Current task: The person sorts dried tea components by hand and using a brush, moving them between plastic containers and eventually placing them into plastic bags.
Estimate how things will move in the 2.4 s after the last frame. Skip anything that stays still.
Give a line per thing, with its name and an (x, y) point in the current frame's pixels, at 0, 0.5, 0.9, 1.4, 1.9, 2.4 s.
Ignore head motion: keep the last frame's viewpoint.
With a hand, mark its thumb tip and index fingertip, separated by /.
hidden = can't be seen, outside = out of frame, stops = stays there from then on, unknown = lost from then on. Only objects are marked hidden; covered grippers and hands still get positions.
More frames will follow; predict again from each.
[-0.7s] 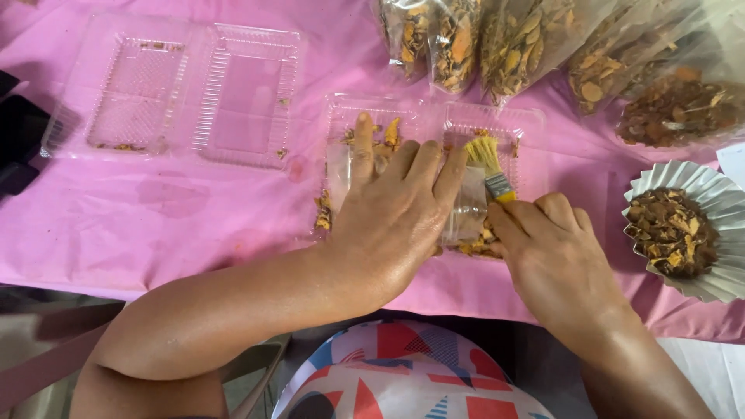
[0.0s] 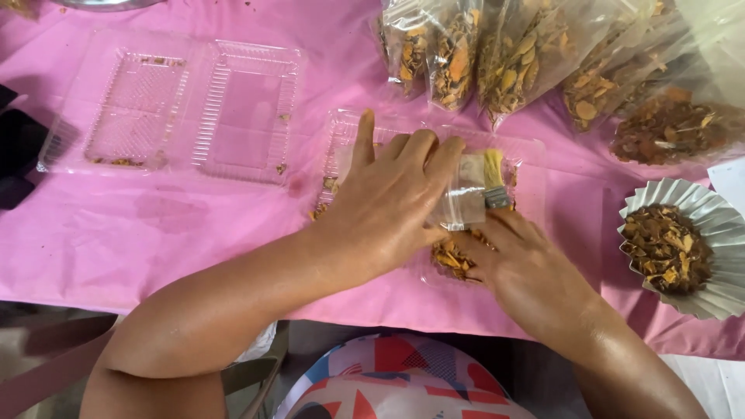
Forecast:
yellow-handled paintbrush: (498, 203) (497, 214) (497, 214) (497, 214) (500, 219) (517, 203)
empty clear zip bag: (431, 186) (435, 189) (447, 188) (468, 168) (423, 97) (415, 89)
left hand: (441, 237)/(458, 141) (440, 244)/(471, 142) (456, 249)/(477, 145) (493, 239)/(480, 103) (484, 181)/(398, 14) (480, 158)/(392, 8)
right hand: (488, 263)/(452, 234) (482, 248)/(457, 237) (497, 205)/(494, 187) (565, 204)/(567, 199) (505, 271)/(492, 234) (538, 247)/(524, 232)

